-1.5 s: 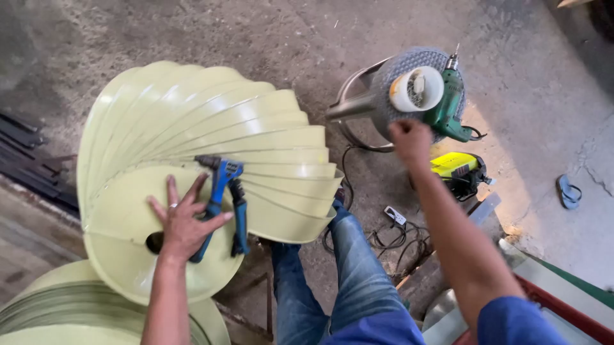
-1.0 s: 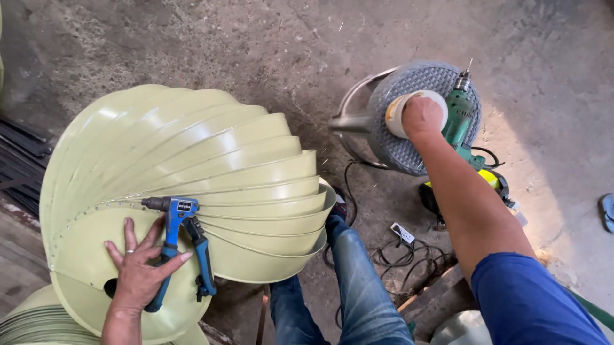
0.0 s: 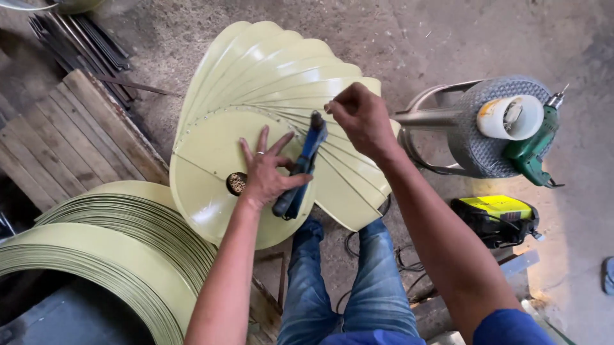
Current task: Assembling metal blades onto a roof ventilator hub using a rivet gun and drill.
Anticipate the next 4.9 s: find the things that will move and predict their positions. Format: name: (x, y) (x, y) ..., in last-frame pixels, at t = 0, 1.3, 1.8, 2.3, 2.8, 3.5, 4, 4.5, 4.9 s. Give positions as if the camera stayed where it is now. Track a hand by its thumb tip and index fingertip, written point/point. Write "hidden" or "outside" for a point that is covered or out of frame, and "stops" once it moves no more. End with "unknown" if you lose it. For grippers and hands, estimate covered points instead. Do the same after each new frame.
blue hand rivet gun: (305, 163) (291, 165) (294, 154) (310, 159) (443, 170) (559, 117) (523, 131) stops
green electric drill: (537, 144) (537, 144) (537, 144) (537, 144) (537, 144) (537, 144) (533, 155) (529, 166) (532, 157)
small metal rivet: (327, 107) (311, 111) hidden hidden hidden hidden hidden hidden hidden
left hand: (313, 178)/(292, 131) (308, 180)/(291, 154) (307, 177)/(294, 168) (308, 182)/(293, 178) (304, 171)/(294, 159) (313, 164)/(306, 152) (289, 164)/(285, 152) (295, 175)/(280, 156) (291, 175)/(279, 160)
right hand: (332, 106)/(339, 106) (313, 100)/(318, 98) (318, 165)/(318, 142) (325, 164)/(330, 154) (456, 157)/(437, 160) (519, 120)/(551, 125) unknown

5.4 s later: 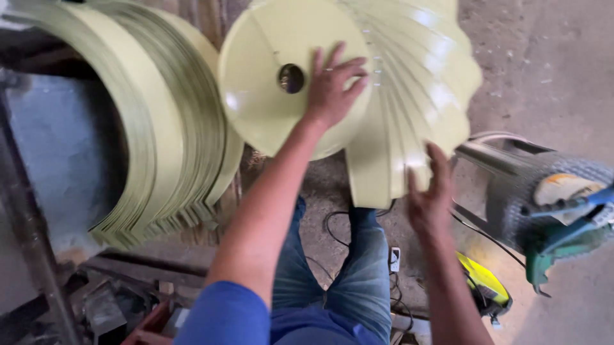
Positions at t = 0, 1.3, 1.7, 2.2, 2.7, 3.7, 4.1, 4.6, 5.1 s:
curved pale green metal blade: hidden (205, 77) (362, 101) (457, 187) (446, 199) (394, 186) (390, 191) (381, 173) (380, 172)
left hand: (367, 79)/(363, 71) (220, 158)/(219, 161) (300, 181)/(312, 169) (363, 156)/(361, 102) (353, 164)/(370, 110) (360, 159)/(368, 125) (359, 155)/(368, 125) (361, 157)/(367, 124) (359, 150)/(368, 126)
right hand: (417, 172)/(438, 149) (338, 132)/(363, 104) (356, 127)/(351, 138) (434, 203)/(430, 188) (433, 214)/(429, 206) (392, 196)/(429, 183) (391, 200)/(422, 186) (382, 163)/(414, 144) (381, 159)/(413, 135)

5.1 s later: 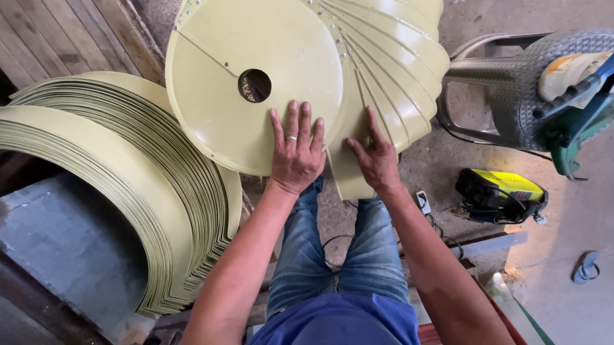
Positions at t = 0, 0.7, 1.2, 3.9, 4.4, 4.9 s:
curved pale green metal blade: (352, 155) (355, 147) (357, 145) (358, 138) (361, 147) (363, 148)
left hand: (322, 143)/(320, 118) (282, 3)/outside (283, 8)/outside (267, 11)/outside stops
right hand: (348, 142)/(370, 106) (362, 132)/(378, 96) (364, 130)/(379, 95) (358, 124)/(377, 81) (361, 127)/(375, 86) (363, 124)/(374, 85)

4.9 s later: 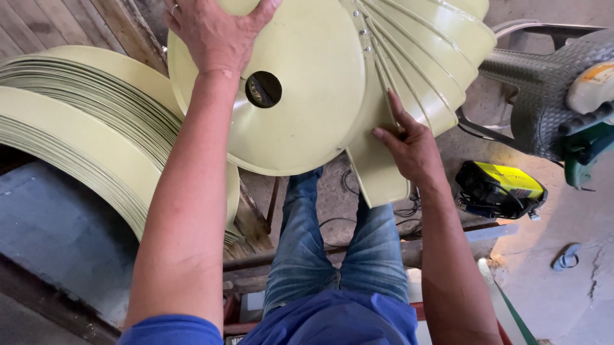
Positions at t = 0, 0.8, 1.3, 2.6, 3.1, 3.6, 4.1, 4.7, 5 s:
curved pale green metal blade: (374, 158) (383, 166) (376, 160) (373, 151) (373, 153) (375, 153) (387, 154) (384, 157) (381, 159)
left hand: (274, 6)/outside (369, 112)/(330, 11) (366, 108)/(326, 10) (366, 113)/(330, 15) (366, 114)/(329, 17) (365, 115)/(325, 16) (374, 118)/(334, 18) (371, 125)/(330, 25) (371, 125)/(329, 25)
right hand: (375, 132)/(391, 90) (372, 134)/(393, 90) (370, 142)/(413, 98) (389, 146)/(398, 133) (389, 147)/(398, 133) (406, 153)/(424, 136) (540, 193)/(546, 191) (406, 168)/(421, 137) (406, 168)/(417, 139)

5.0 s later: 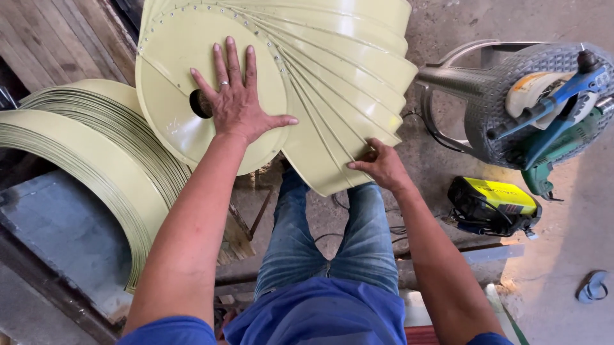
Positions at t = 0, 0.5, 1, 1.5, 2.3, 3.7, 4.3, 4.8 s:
curved pale green metal blade: (313, 156) (313, 154) (303, 152) (299, 144) (296, 144) (302, 156) (306, 154) (304, 146)
right hand: (349, 166)/(365, 141) (359, 167)/(376, 141) (302, 182)/(333, 154) (289, 166)/(337, 138) (281, 159)/(328, 130) (325, 161)/(338, 123) (329, 166)/(339, 122) (311, 167)/(331, 130)

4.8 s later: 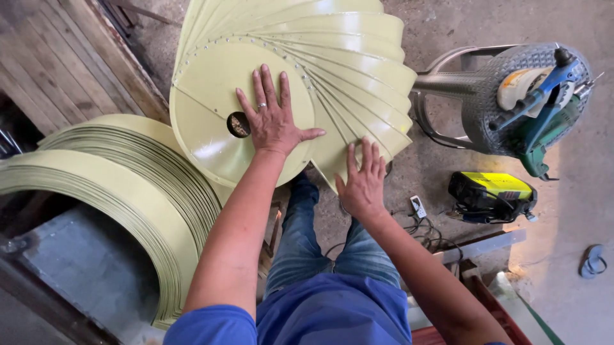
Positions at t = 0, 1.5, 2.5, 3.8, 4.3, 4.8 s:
green electric drill: (547, 132) (547, 132) (547, 132) (547, 132) (547, 132) (556, 141)
right hand: (339, 177)/(357, 142) (245, 15)/outside (336, 85)/(348, 54) (483, 125)/(490, 123) (522, 179)/(567, 149) (539, 185)/(560, 170)

